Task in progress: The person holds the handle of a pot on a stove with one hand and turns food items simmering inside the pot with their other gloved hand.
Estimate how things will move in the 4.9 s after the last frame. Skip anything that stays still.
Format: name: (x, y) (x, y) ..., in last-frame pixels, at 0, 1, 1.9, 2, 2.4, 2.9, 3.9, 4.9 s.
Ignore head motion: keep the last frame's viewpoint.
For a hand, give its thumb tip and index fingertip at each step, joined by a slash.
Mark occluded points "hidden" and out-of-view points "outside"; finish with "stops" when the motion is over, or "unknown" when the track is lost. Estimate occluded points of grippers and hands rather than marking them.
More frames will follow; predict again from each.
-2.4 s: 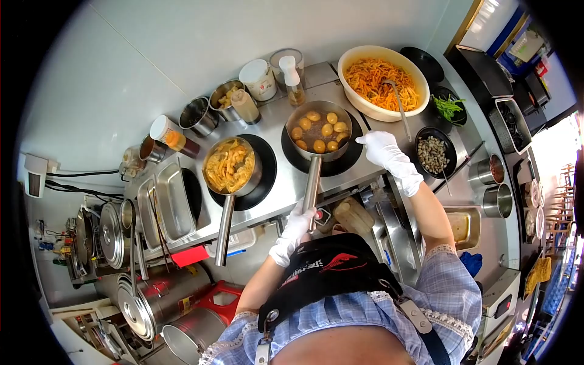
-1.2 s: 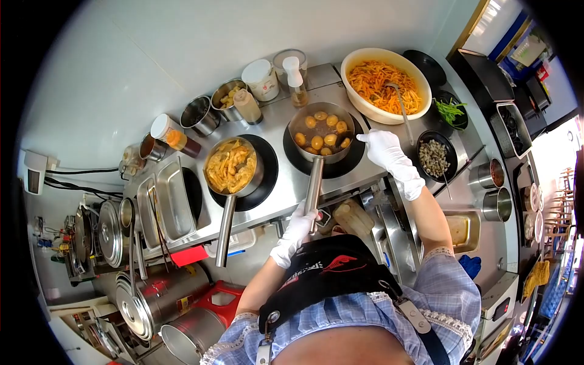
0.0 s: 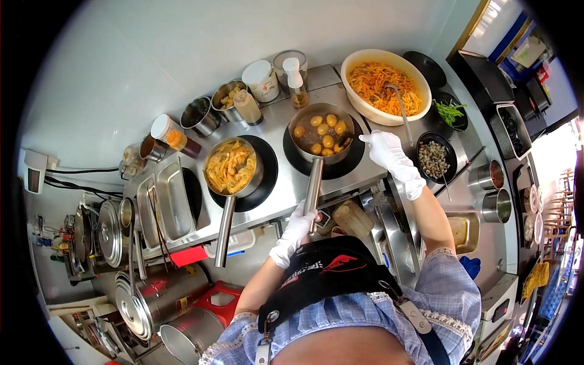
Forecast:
black ladle: (350, 137) (340, 122) (320, 143) (325, 134) (343, 128) (329, 150) (347, 143) (352, 133)
right hand: (372, 143)/(362, 139) (357, 137)/(351, 129) (335, 153)/(327, 144) (339, 148)/(332, 138) (364, 138)/(356, 133) (345, 159)/(336, 153) (364, 148)/(357, 145) (370, 141)/(361, 136)

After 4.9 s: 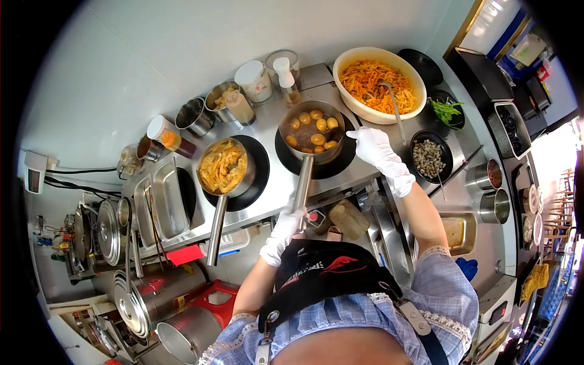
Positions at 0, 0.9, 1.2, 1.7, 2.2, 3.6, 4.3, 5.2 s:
black ladle: (340, 132) (325, 129) (338, 132) (336, 145) (311, 131) (327, 128) (333, 147) (331, 129)
right hand: (359, 140)/(350, 135) (338, 141)/(332, 133) (357, 141)/(348, 135) (357, 152)/(347, 147) (323, 150)/(317, 137) (340, 144)/(336, 134) (352, 153)/(341, 148) (348, 143)/(339, 134)

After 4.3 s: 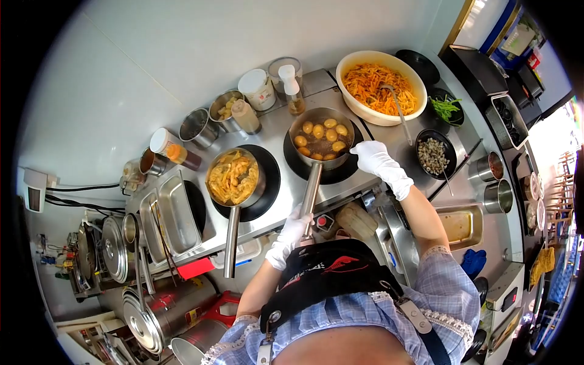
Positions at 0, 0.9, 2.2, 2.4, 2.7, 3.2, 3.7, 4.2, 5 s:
black ladle: (345, 151) (341, 134) (343, 135) (347, 144) (346, 145) (318, 150) (342, 138) (325, 152) (347, 142)
right hand: (363, 157)/(352, 152) (359, 147)/(349, 139) (360, 148)/(351, 139) (367, 151)/(356, 145) (367, 151)/(356, 146) (333, 162)/(325, 153) (361, 149)/(353, 143) (341, 160)/(331, 155) (368, 146)/(356, 142)

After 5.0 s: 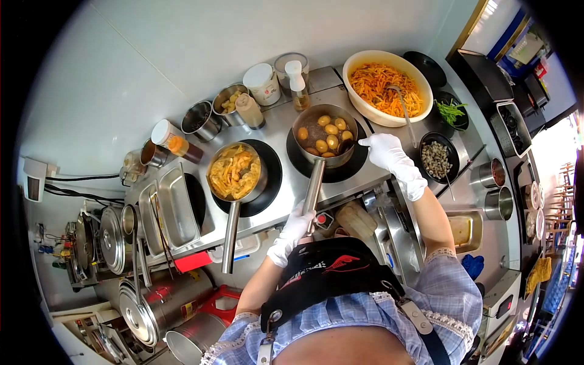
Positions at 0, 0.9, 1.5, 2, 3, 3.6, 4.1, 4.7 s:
black ladle: (352, 141) (339, 125) (338, 155) (333, 131) (328, 140) (355, 145) (320, 145) (347, 130)
right hand: (373, 147)/(361, 142) (355, 140)/(348, 131) (355, 163)/(347, 157) (348, 145)/(341, 135) (342, 154)/(335, 143) (373, 153)/(366, 148) (332, 157)/(326, 148) (366, 145)/(358, 135)

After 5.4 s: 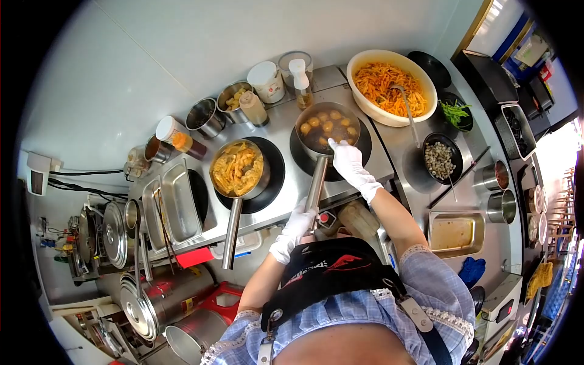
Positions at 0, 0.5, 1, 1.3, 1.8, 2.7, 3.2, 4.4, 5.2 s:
black ladle: (324, 137) (357, 138) (329, 148) (337, 131) (366, 153) (356, 153) (333, 137) (332, 132) (339, 152)
right hand: (338, 151)/(332, 142) (376, 144)/(367, 139) (343, 158)/(335, 151) (349, 143)/(345, 135) (375, 174)/(376, 161) (369, 160)/(365, 156) (343, 148)/(341, 142) (345, 145)/(340, 137) (351, 158)/(345, 154)

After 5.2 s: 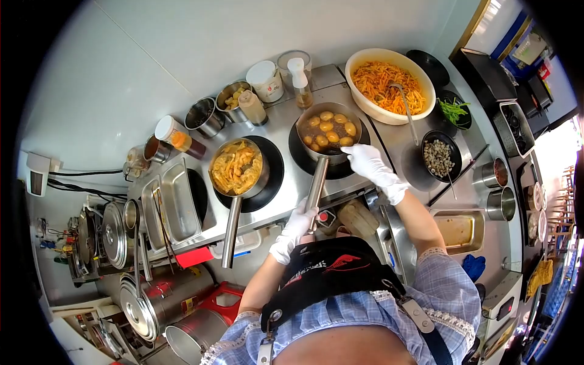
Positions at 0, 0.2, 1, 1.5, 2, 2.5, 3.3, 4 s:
black ladle: (338, 150) (328, 139) (348, 148) (332, 119) (342, 117) (358, 131) (326, 139) (356, 127)
right hand: (350, 155)/(344, 152) (340, 149)/(335, 142) (363, 155)/(358, 152) (346, 133)/(339, 123) (352, 129)/(350, 124) (376, 140)/(367, 132) (339, 147)/(332, 141) (375, 138)/(367, 131)

